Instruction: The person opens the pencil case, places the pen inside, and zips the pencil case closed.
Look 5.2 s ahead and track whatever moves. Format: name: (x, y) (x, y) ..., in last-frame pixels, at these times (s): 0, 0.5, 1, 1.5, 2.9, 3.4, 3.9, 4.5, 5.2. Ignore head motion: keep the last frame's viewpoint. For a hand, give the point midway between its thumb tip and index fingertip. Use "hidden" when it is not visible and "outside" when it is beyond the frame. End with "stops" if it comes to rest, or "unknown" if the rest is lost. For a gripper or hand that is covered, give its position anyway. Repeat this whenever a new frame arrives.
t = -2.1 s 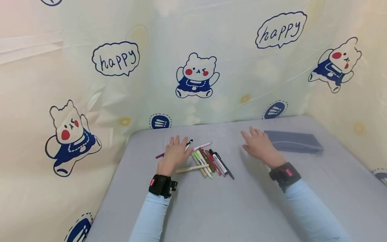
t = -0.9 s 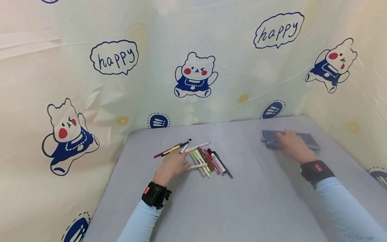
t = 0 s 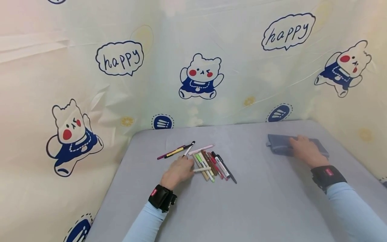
blue mesh pencil case: (297, 146) (296, 146) (296, 144) (298, 138) (272, 155) (262, 160) (258, 160) stops
cream pen: (196, 170) (195, 167) (194, 164) (194, 163) (199, 163) (205, 159) (210, 154) (226, 152) (239, 151)
left hand: (188, 172) (186, 172) (186, 170) (187, 169) (195, 164) (200, 162) (206, 157) (222, 155) (236, 153)
right hand: (289, 146) (289, 146) (288, 141) (289, 133) (269, 140) (259, 145) (255, 145) stops

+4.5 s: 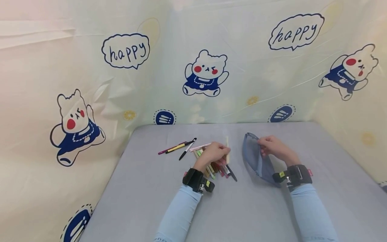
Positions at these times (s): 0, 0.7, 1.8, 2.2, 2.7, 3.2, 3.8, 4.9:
cream pen: (228, 150) (242, 149) hidden hidden hidden hidden hidden hidden
left hand: (224, 152) (238, 151) (245, 150) (244, 151) (237, 148) (223, 148) (202, 143) (179, 146)

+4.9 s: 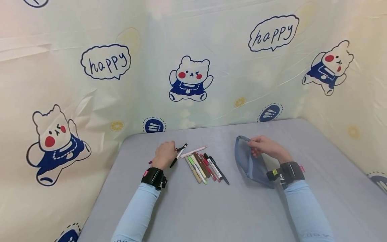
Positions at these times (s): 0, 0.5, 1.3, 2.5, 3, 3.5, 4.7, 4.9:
yellow and black pen: (173, 151) (174, 152) (178, 152) (202, 153) (214, 153) (226, 155) (242, 159) hidden
left hand: (169, 152) (168, 154) (174, 153) (197, 151) (210, 150) (220, 152) (236, 155) (234, 152)

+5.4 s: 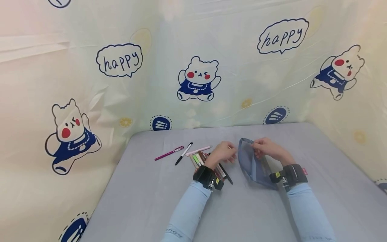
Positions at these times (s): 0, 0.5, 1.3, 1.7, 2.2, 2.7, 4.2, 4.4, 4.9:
magenta pen: (169, 153) (169, 153) (169, 153) (169, 153) (169, 153) (169, 153) (177, 152) (182, 153) (193, 150)
left hand: (231, 151) (220, 149) (196, 146) (180, 143) (167, 143) (162, 147) (174, 152) (178, 152) (189, 148)

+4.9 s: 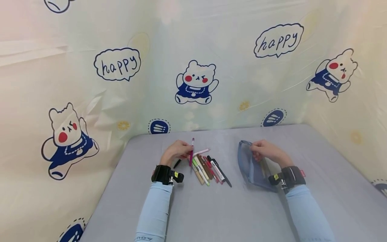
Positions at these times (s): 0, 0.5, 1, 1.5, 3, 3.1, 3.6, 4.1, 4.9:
magenta pen: (192, 153) (202, 150) (217, 152) (228, 156) hidden hidden hidden hidden hidden
left hand: (187, 151) (197, 149) (211, 151) (223, 155) (237, 156) (236, 155) (223, 149) (204, 145) (176, 146)

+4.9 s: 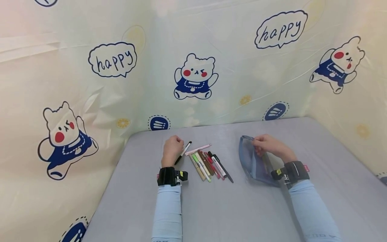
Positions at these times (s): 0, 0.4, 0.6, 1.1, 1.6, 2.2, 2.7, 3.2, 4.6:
white pen with black ends: (183, 153) (183, 153) (183, 153) (184, 152) (184, 152) (188, 148) (195, 144) (205, 141) (235, 150)
left hand: (176, 143) (174, 146) (174, 148) (176, 154) (177, 156) (183, 150) (189, 146) (199, 143) (230, 151)

